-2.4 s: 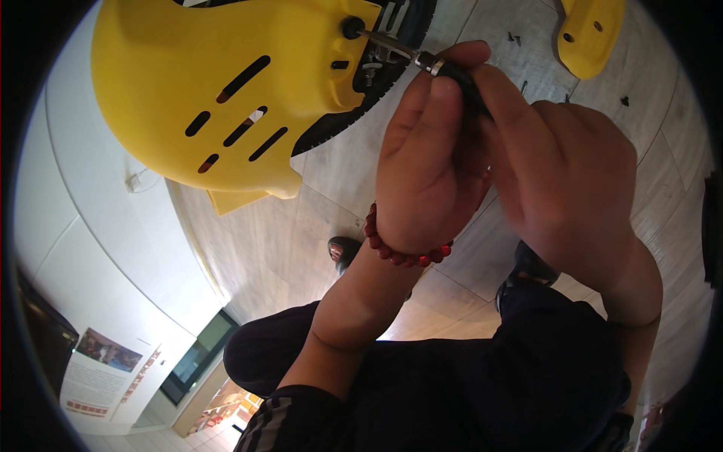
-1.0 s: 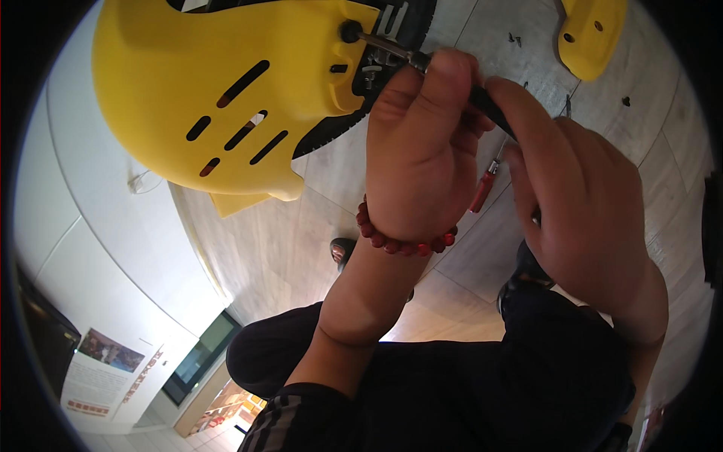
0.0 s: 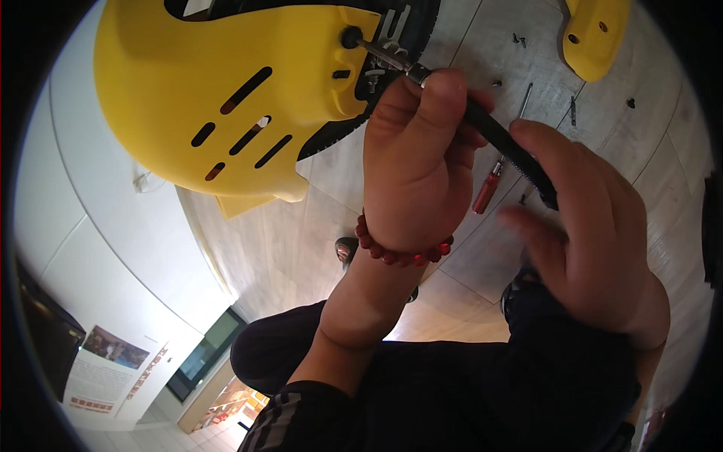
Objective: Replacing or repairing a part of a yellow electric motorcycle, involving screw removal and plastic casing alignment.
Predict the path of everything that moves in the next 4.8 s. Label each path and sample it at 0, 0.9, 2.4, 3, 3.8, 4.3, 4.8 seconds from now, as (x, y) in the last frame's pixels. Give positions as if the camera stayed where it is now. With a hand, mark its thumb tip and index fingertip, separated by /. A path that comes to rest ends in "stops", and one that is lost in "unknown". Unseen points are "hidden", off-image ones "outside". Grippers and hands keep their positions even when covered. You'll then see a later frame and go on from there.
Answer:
black L-shaped socket wrench with bit: (474, 115) (496, 99) (482, 117) (488, 117) (486, 116) (475, 125) (482, 105)
left hand: (433, 81)/(452, 70) (447, 67)/(473, 60) (433, 74)/(453, 55) (437, 81)/(458, 55) (417, 102)/(453, 69) (427, 96)/(450, 64) (430, 103)/(453, 54)
right hand: (529, 171)/(524, 117) (536, 133)/(509, 152) (556, 139)/(512, 152) (548, 179)/(504, 185) (551, 191)/(528, 157) (520, 223)/(524, 147) (558, 173)/(543, 119)

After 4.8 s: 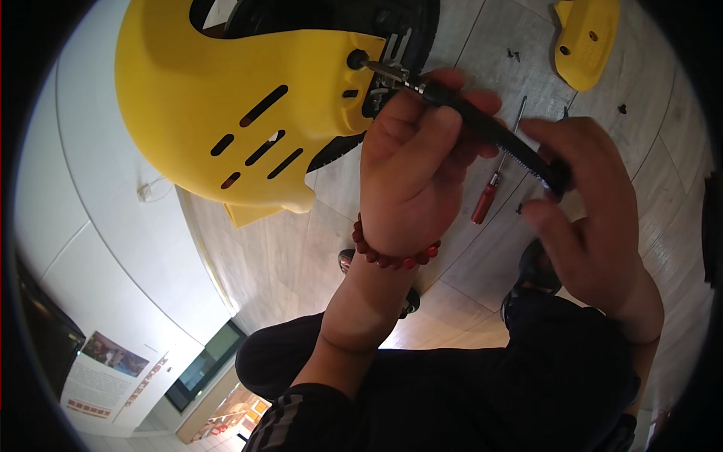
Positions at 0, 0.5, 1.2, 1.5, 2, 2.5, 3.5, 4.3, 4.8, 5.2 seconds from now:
black L-shaped socket wrench with bit: (474, 118) (477, 115) (478, 110) (473, 114) (476, 125) (482, 158) (432, 169) hidden hidden hidden
long yellow plastic side cover: (586, 38) (586, 38) (586, 38) (586, 38) (586, 38) (586, 38) (586, 38) (596, 35) (583, 62) (512, 69)
left hand: (428, 117)/(448, 72) (435, 103)/(450, 75) (415, 95)/(444, 73) (409, 100)/(451, 73) (409, 97)/(443, 82) (474, 164)/(467, 159) (434, 180)/(420, 170) (499, 109)/(481, 86) (489, 114)/(482, 95) (388, 177)/(377, 141)
right hand: (545, 174)/(530, 127) (539, 171)/(508, 166) (527, 150)/(514, 116) (520, 138)/(509, 148) (489, 163)/(483, 161) (625, 57)/(627, 56) (625, 57)/(629, 56) (597, 29)/(581, 26) (590, 61)/(565, 41) outside

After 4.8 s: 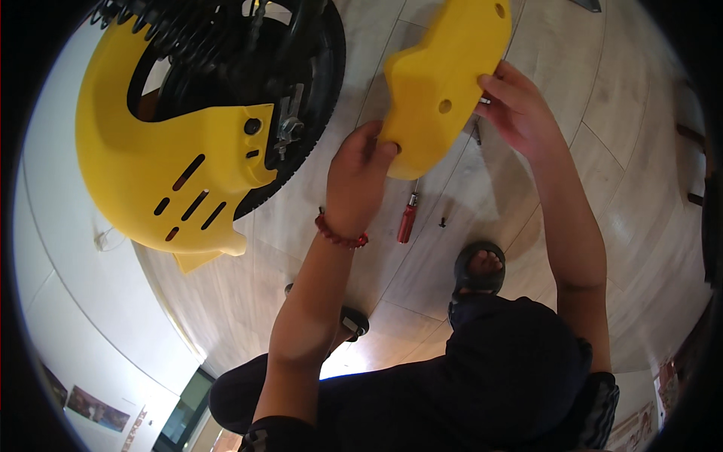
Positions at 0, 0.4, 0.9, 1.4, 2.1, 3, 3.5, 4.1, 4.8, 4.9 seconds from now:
long yellow plastic side cover: (446, 81) (358, 118) (279, 138) (304, 141) (362, 175) (439, 88) (452, 94) (382, 100) (304, 90) (305, 87)
left hand: (388, 144)/(384, 125) (292, 218)/(280, 189) (236, 275)/(229, 250) (218, 263)/(219, 229) (289, 185)/(298, 154) (381, 175)/(382, 148) (393, 184)/(388, 149) (298, 194)/(317, 156) (254, 206)/(233, 175) (250, 200)/(231, 170)
right hand: (487, 70)/(464, 56) outside (332, 39)/(328, 3) (412, 21)/outside (423, 137)/(386, 99) (473, 105)/(444, 73) (491, 108)/(457, 74) (432, 96)/(392, 68) (329, 102)/(309, 82) (324, 101)/(309, 81)

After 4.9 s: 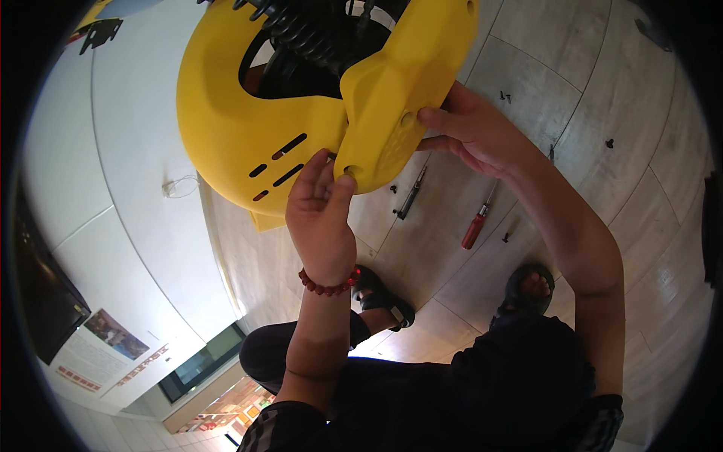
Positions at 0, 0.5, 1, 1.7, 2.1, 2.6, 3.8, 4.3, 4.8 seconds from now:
long yellow plastic side cover: (403, 90) (398, 83) (393, 83) (398, 94) (389, 107) (406, 117) (391, 109) stops
left hand: (342, 180)/(328, 150) (342, 172)/(322, 148) (341, 177)/(322, 150) (353, 170)/(337, 147) (369, 166)/(355, 153) (389, 173)/(370, 161) (383, 164)/(356, 152) (391, 170)/(347, 154) (390, 165)/(343, 160)
right hand: (420, 107)/(406, 85) (416, 78)/(414, 61) outside outside (409, 64)/(390, 27) (444, 58)/(418, 26) (404, 66)/(393, 28) (400, 69)/(389, 31) (395, 61)/outside

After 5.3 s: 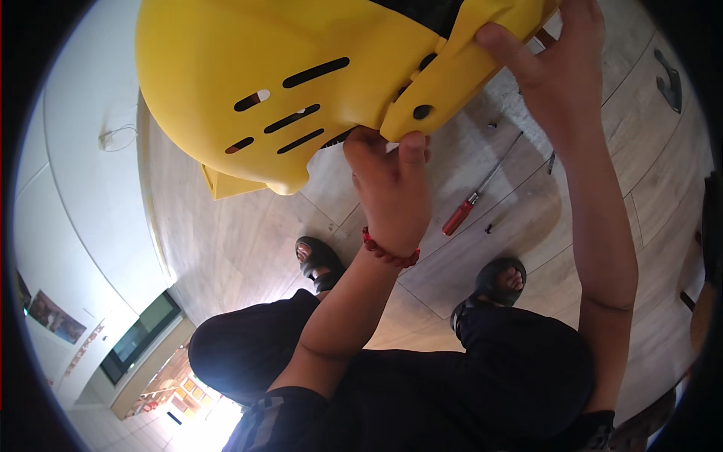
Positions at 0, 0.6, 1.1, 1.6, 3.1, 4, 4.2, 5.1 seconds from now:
long yellow plastic side cover: (465, 62) (477, 56) (486, 44) (482, 47) (457, 62) (436, 27) (420, 33) (427, 42)
left hand: (418, 131)/(384, 124) (413, 136)/(410, 112) (393, 131)/(399, 108) (417, 129)/(407, 109) (389, 116)/(411, 90) (366, 124)/(389, 91) (368, 124)/(395, 92) (365, 115)/(386, 84)
right hand: (489, 29)/outside outside outside outside (579, 40)/(579, 12) (607, 279)/(607, 263) (540, 237)/(524, 210) (472, 216)/(473, 203)

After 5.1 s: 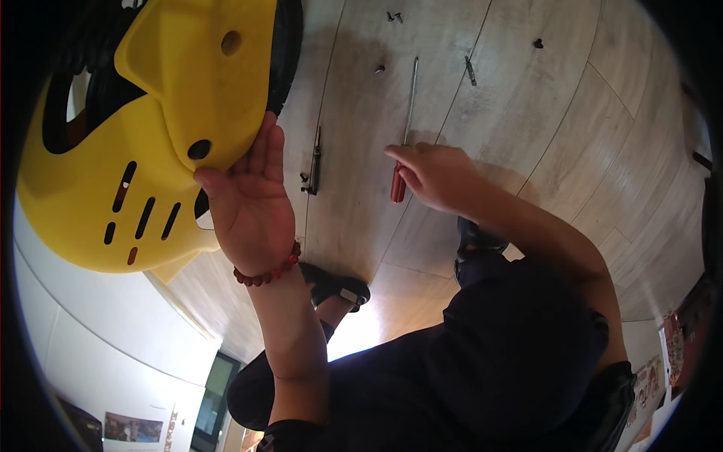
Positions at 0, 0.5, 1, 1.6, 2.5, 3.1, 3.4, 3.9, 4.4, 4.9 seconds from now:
long yellow plastic side cover: (209, 62) (217, 92) (219, 89) (226, 83) (224, 95) stops
red-handled screwdriver: (404, 145) (404, 145) (408, 141) (429, 118) (398, 158) (394, 148) (393, 179) (401, 173) (413, 145) (412, 149)
left hand: (189, 180)/(211, 123) (190, 175)/(214, 116) (194, 172)/(217, 116) (197, 171)/(222, 114) stops
right hand: (408, 174)/(403, 158) (428, 131)/(427, 112) (389, 182)/(391, 175) (422, 156)/(428, 147) (475, 190)/(451, 152) (489, 176)/(463, 138) (501, 240)/(461, 197) (524, 244)/(503, 182) (542, 223)/(544, 190) (543, 241)/(538, 185)

